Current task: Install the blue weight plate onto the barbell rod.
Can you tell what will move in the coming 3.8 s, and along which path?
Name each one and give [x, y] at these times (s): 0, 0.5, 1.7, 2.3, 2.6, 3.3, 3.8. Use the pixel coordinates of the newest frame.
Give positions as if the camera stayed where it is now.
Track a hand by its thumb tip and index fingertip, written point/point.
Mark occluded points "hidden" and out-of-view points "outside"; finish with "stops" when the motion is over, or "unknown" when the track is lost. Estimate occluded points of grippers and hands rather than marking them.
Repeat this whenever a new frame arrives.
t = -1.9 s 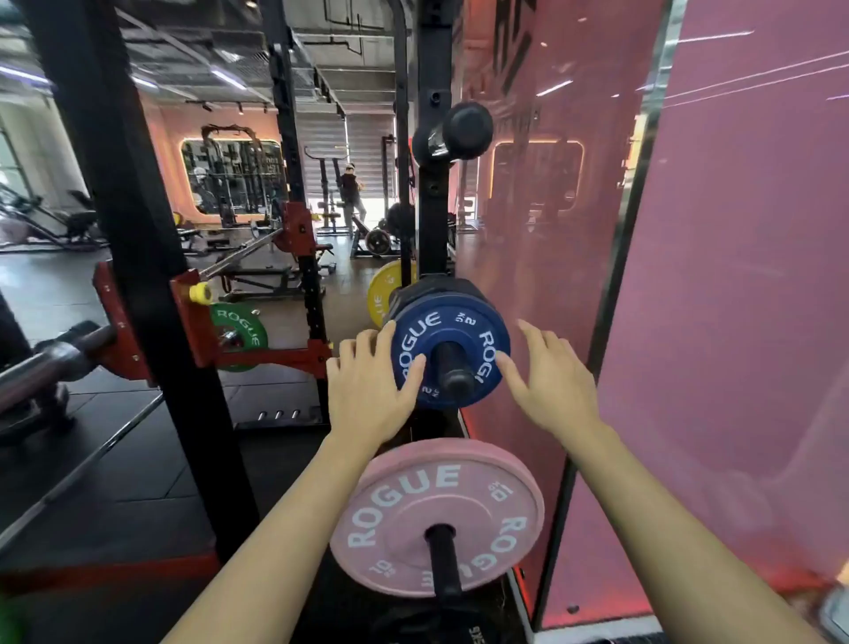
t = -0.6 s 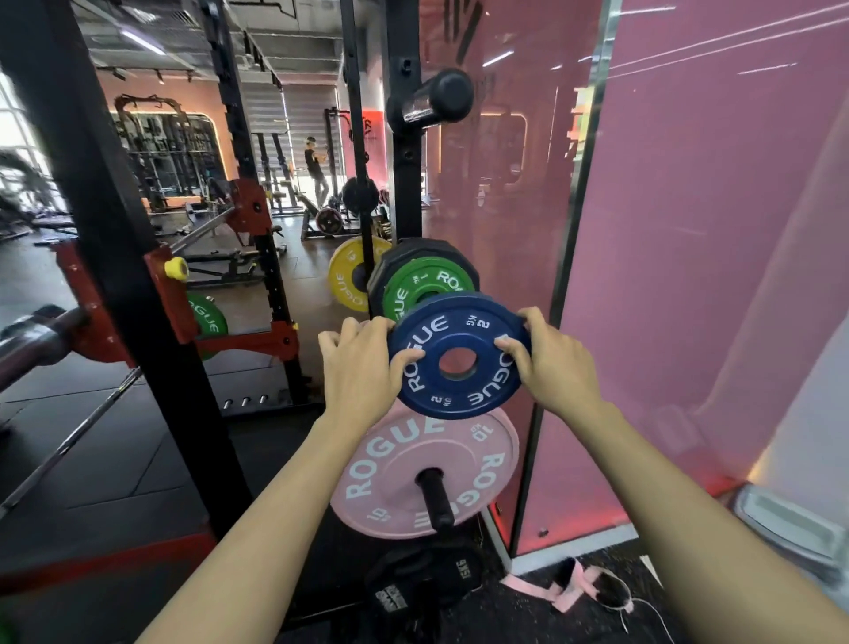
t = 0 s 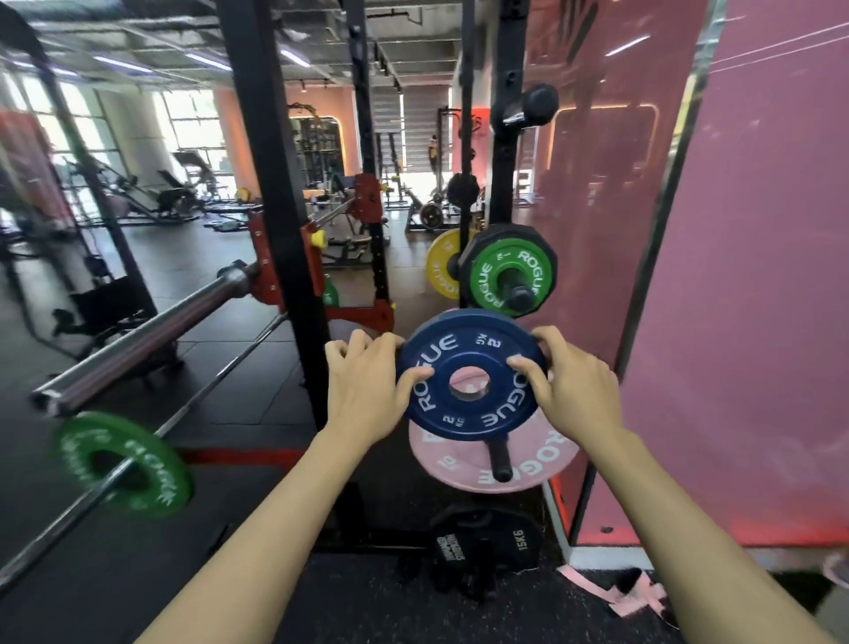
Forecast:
blue Rogue 2 kg weight plate: [470, 378] [210, 450] [50, 395] [78, 375] [107, 361] [194, 302] [226, 281]
left hand: [423, 367]/[391, 354] [150, 444]/[108, 431] [14, 384]/[2, 374] [43, 368]/[15, 337] [72, 354]/[52, 334] [169, 300]/[150, 284] [205, 273]/[186, 264]
right hand: [508, 360]/[526, 344] [256, 411]/[280, 383] [62, 369]/[104, 345] [100, 363]/[153, 320] [122, 346]/[168, 316] [208, 293]/[243, 279] [239, 276]/[272, 264]

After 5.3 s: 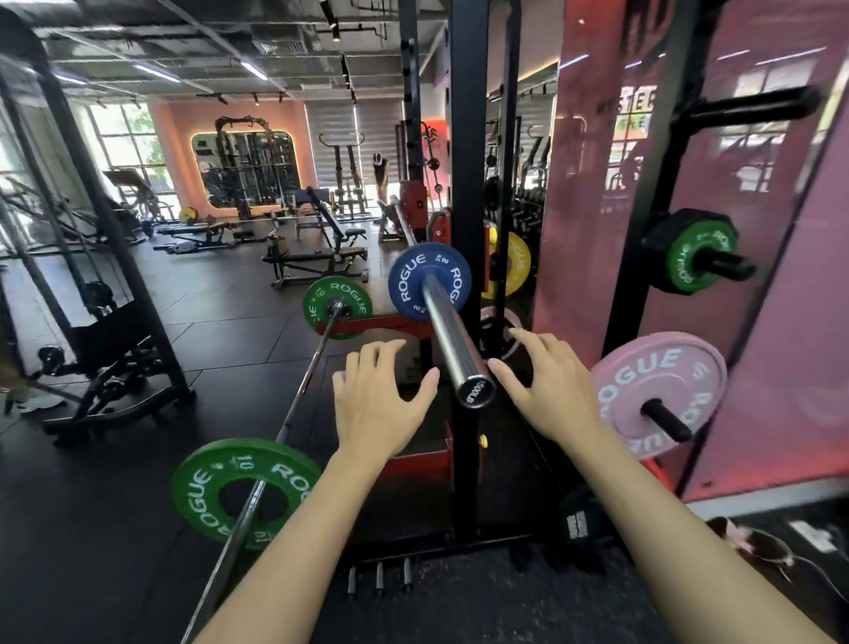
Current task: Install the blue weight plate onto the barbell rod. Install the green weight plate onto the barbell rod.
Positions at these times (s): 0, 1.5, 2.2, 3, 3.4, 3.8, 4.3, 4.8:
left hand: [430, 370]/[402, 347] outside [823, 299]/[770, 279] [706, 255]/[677, 248] [690, 251]/[670, 248] [689, 252]/[670, 248] [704, 255]/[676, 250] [706, 260]/[678, 263]
right hand: [495, 362]/[515, 333] outside outside [753, 252]/[752, 240] [734, 243]/[736, 236] [732, 245]/[739, 240] [743, 244]/[746, 243] [757, 248]/[750, 244]

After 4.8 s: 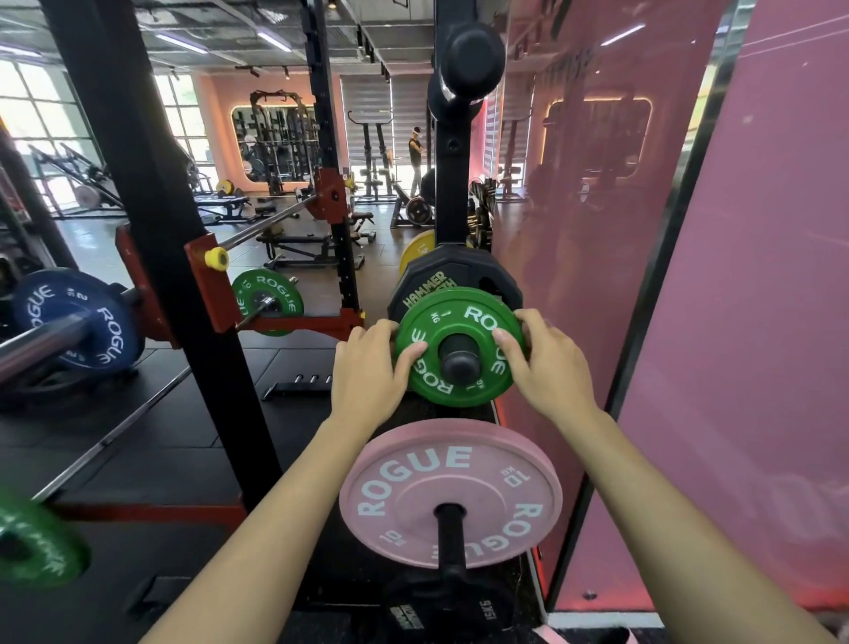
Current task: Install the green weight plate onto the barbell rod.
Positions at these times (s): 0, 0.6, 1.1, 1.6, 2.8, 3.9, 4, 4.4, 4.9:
small green Rogue 1 kg weight plate: [459, 348] [381, 431] outside outside outside outside outside [49, 349] [83, 326]
left hand: [420, 341]/[396, 337] [312, 436]/[290, 422] outside unknown
right hand: [500, 330]/[513, 318] [424, 420]/[450, 397] outside outside outside outside outside/[8, 350] [38, 337]/[88, 315] [77, 318]/[113, 308]

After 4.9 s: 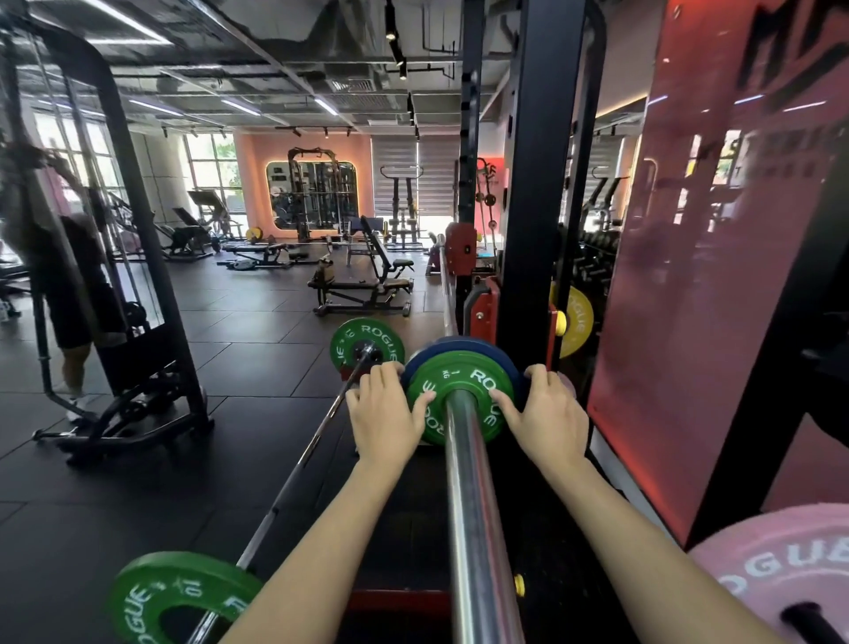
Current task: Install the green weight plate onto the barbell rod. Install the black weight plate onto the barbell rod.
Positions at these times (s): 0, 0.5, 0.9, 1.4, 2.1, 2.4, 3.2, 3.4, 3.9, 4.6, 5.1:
left hand: [429, 391]/[399, 376] [433, 417]/[412, 397] [412, 495]/[386, 462] outside unknown
right hand: [495, 392]/[529, 381] [501, 422]/[522, 400] [528, 517]/[548, 476] outside unknown

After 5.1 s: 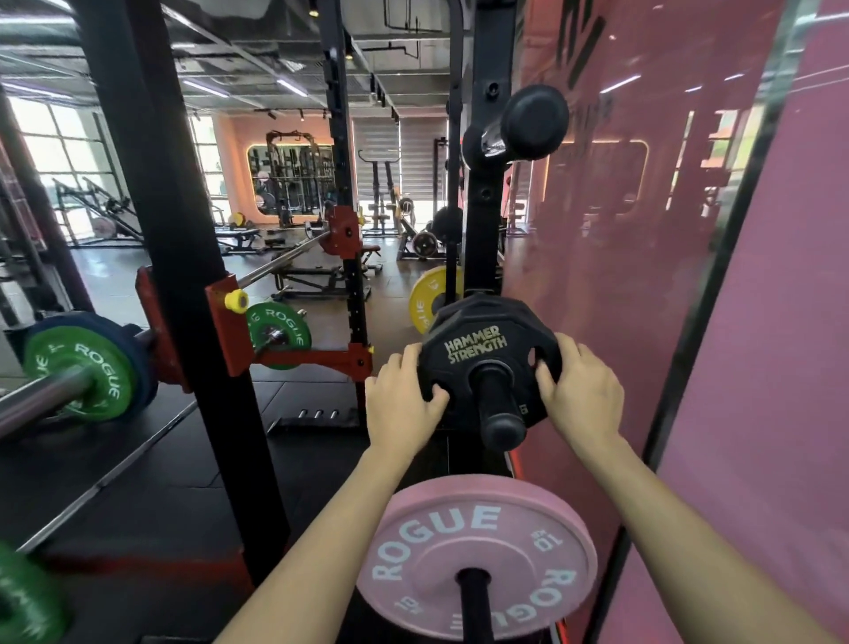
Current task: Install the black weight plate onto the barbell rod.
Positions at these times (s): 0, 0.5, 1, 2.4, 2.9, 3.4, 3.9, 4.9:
black Hammer Strength 2.5 kg weight plate: [488, 370] [507, 438] [467, 593] outside outside outside outside outside
left hand: [437, 382]/[421, 348] [436, 444]/[420, 401] [366, 598]/[350, 511] outside outside outside outside outside
right hand: [546, 362]/[558, 340] [573, 425]/[594, 415] [579, 599]/[589, 541] outside outside outside outside outside

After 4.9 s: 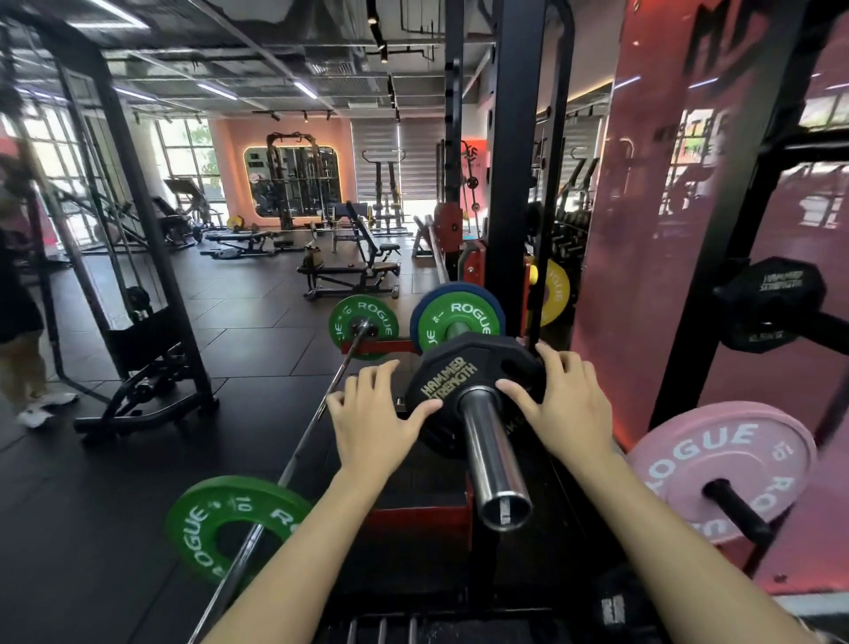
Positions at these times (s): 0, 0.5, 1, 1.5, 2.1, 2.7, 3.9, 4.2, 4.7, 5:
black Hammer Strength 2.5 kg weight plate: [474, 397] [459, 345] [457, 337] stops
left hand: [437, 394]/[389, 363] [435, 331]/[397, 318] [434, 323]/[398, 312] [425, 364]/[391, 347] [443, 470]/[396, 434] outside outside outside/[821, 331] [760, 311]/[728, 291] [730, 306]/[711, 292]
right hand: [504, 377]/[544, 346] [488, 329]/[517, 309] [484, 321]/[512, 303] [498, 354]/[523, 334] [554, 466]/[573, 417] outside outside outside [848, 307]/[847, 289] [811, 298]/[814, 281]

